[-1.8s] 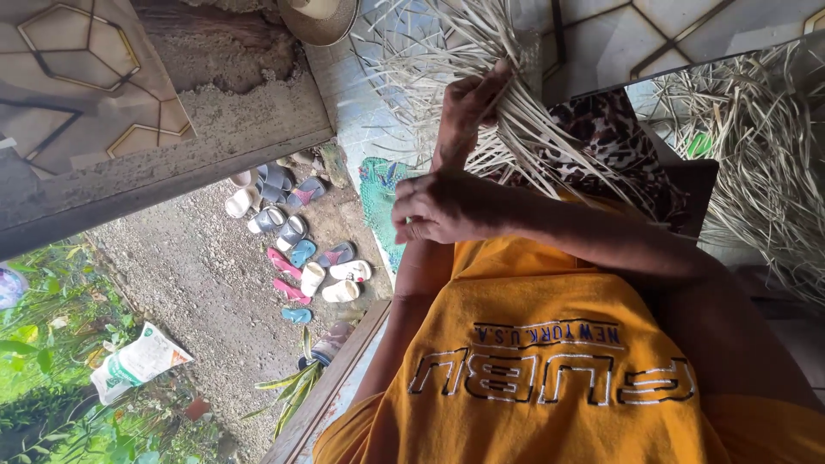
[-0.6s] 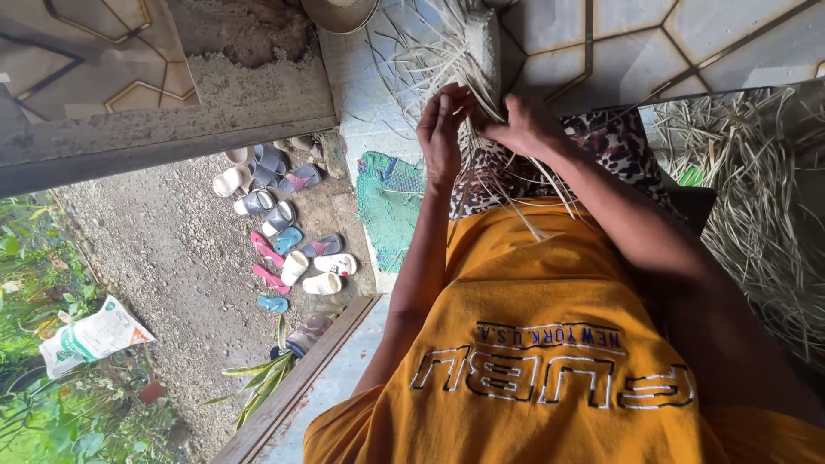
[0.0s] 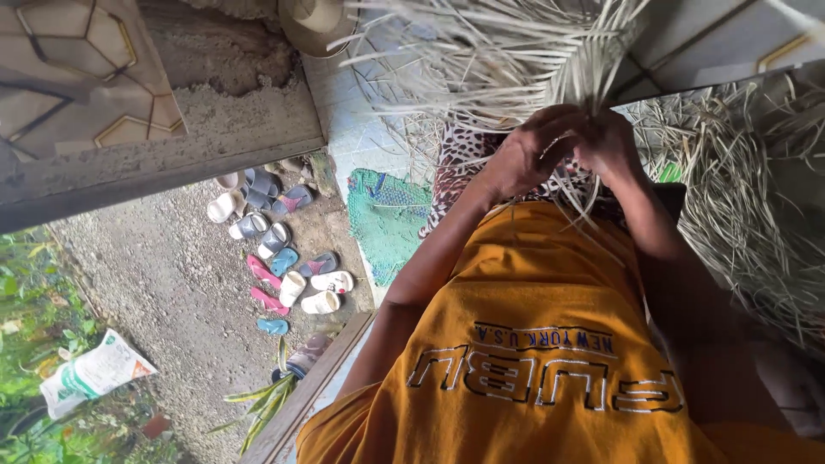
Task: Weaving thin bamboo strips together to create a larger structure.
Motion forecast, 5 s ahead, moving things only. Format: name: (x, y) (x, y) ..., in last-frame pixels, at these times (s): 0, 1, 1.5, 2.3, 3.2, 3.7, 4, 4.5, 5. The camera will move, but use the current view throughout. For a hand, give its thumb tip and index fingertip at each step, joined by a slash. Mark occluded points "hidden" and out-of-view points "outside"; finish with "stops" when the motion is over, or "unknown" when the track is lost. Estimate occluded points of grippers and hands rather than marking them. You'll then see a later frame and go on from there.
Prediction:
partly woven bamboo strip piece: (567, 71) (547, 87) (552, 95) (547, 98) (548, 97) (552, 95) (556, 95) (552, 95) (549, 96)
left hand: (574, 144)/(589, 128) (543, 92)/(538, 106) (552, 106)/(559, 100) (538, 99)/(542, 102) (529, 107)/(546, 104) (546, 106)/(552, 109) (557, 114)/(557, 113) (555, 107)/(559, 105) (552, 99)/(549, 112)
right hand: (579, 118)/(576, 125) (650, 141)/(641, 140) (563, 81)/(570, 78) (563, 95)/(564, 90) (562, 98)/(559, 95) (564, 117)/(554, 114) (563, 83)/(557, 88) (570, 95)/(560, 93) (570, 107)/(565, 101)

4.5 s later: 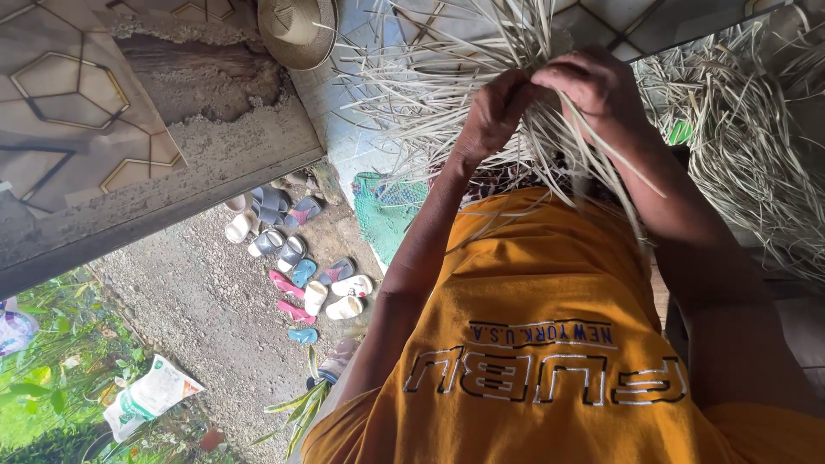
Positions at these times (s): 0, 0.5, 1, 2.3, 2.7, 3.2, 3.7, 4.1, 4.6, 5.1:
partly woven bamboo strip piece: (528, 81) (527, 82) (527, 82) (530, 80) (527, 81) (528, 81) (531, 81) (528, 84) (521, 79) (507, 77)
left hand: (534, 93)/(538, 91) (530, 85)/(530, 98) (524, 88)/(533, 94) (542, 80)/(535, 90) (537, 77)/(536, 86) (535, 88)/(532, 87) (535, 89)/(532, 81) (529, 92)/(530, 87) (542, 86)/(527, 74) (515, 108)/(515, 107)
right hand: (547, 79)/(536, 78) (551, 90)/(544, 85) (557, 70)/(558, 81) (549, 97)/(550, 83) (571, 127)/(584, 127) (546, 129)/(532, 141) (550, 73)/(546, 55) (571, 93)/(536, 65) (545, 64)/(539, 61) (488, 113)/(485, 127)

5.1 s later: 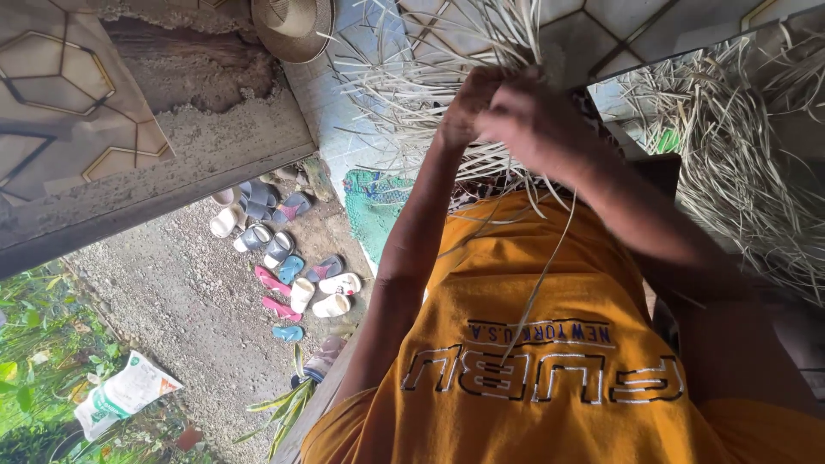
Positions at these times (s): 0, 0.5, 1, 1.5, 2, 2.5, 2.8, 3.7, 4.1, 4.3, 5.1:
left hand: (521, 112)/(520, 111) (509, 104)/(515, 96) (515, 112)/(520, 107) (516, 114)/(517, 105) (496, 110)/(508, 96) (510, 109)/(514, 97) (523, 108)/(527, 108) (529, 93)/(519, 82) (533, 89)/(534, 93) (530, 87)/(532, 97) (533, 78)/(537, 93)
right hand: (492, 116)/(489, 129) (497, 159)/(489, 160) (528, 98)/(523, 98) (523, 89)/(521, 86) (538, 80)/(526, 82) (536, 82)/(528, 86) (536, 85)/(526, 85) (565, 99)/(536, 91) (535, 78)/(527, 65) (531, 76)/(531, 69) (556, 93)/(547, 81)

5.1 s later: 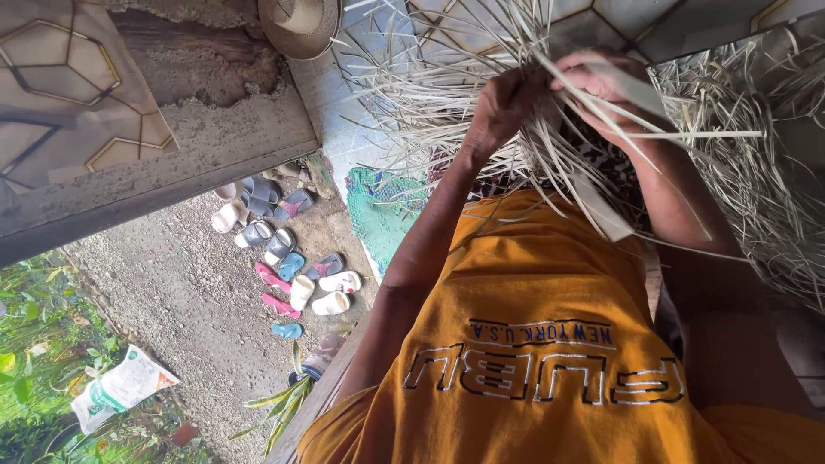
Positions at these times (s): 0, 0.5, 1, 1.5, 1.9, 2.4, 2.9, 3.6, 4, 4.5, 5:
left hand: (539, 80)/(542, 96) (541, 78)/(545, 89) (542, 91)/(550, 85) (548, 88)/(537, 88) (549, 86)/(537, 76) (545, 87)/(537, 82) (546, 84)/(533, 79) (530, 66)/(530, 66) (542, 62)/(527, 77) (499, 138)/(480, 146) (514, 85)/(515, 95)
right hand: (562, 96)/(553, 83) (571, 86)/(560, 82) (545, 75)/(553, 52) (561, 127)/(570, 128) (565, 77)/(565, 68) (567, 78)/(567, 69) (565, 69)/(562, 79) (545, 79)/(550, 65) (524, 181)/(494, 155) (563, 88)/(537, 73) (561, 91)/(534, 78)

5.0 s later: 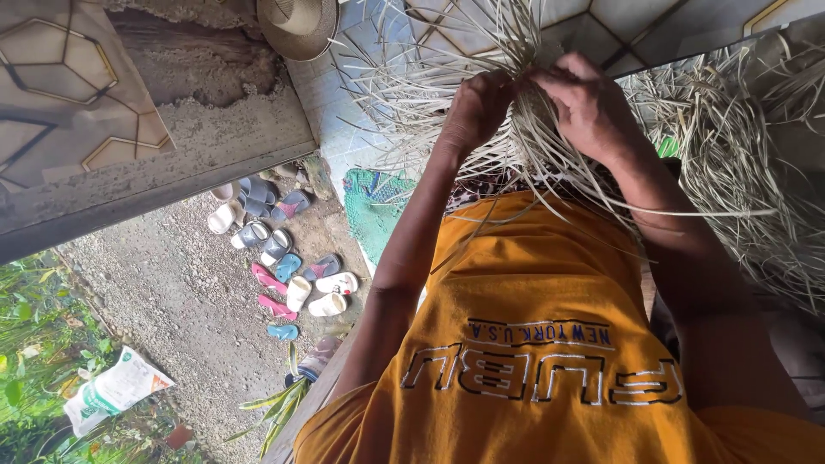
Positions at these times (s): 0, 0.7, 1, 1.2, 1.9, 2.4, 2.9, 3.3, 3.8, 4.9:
partly woven bamboo strip piece: (518, 85) (527, 92) (522, 96) (522, 97) (525, 97) (531, 93) (535, 89) (535, 85) (535, 83) (537, 78)
left hand: (514, 84)/(514, 95) (526, 106)/(528, 107) (524, 111)/(528, 107) (525, 113)/(529, 106) (513, 104)/(524, 97) (534, 109)/(540, 91) (536, 96)/(543, 84) (535, 84)/(540, 92) (537, 79)/(540, 88) (546, 74)/(549, 69)
right hand: (560, 91)/(534, 77) (535, 75)/(539, 75) (531, 93)/(529, 96) (529, 87)/(529, 85) (535, 88)/(532, 88) (534, 85)/(535, 82) (540, 69)/(541, 71) (552, 78)/(545, 78) (553, 75)/(549, 74) (563, 56)/(564, 48)

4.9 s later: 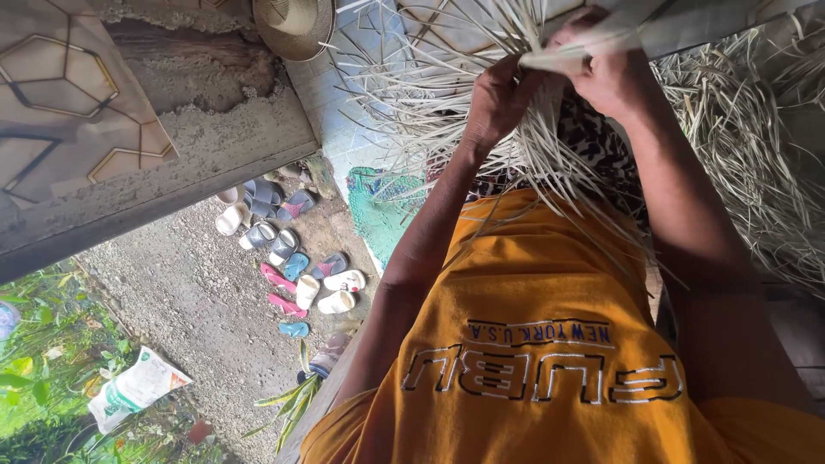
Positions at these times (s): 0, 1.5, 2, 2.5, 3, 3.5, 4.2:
left hand: (541, 73)/(544, 67) (545, 72)/(524, 63) (539, 70)/(525, 68) (540, 71)/(521, 63) (541, 65)/(527, 46) (534, 70)/(521, 77) (502, 143)/(498, 156)
right hand: (557, 54)/(557, 47) (561, 56)/(548, 47) (555, 53)/(548, 48) (558, 56)/(559, 51) (548, 69)/(550, 52) (530, 78)/(539, 71) (566, 70)/(544, 62)

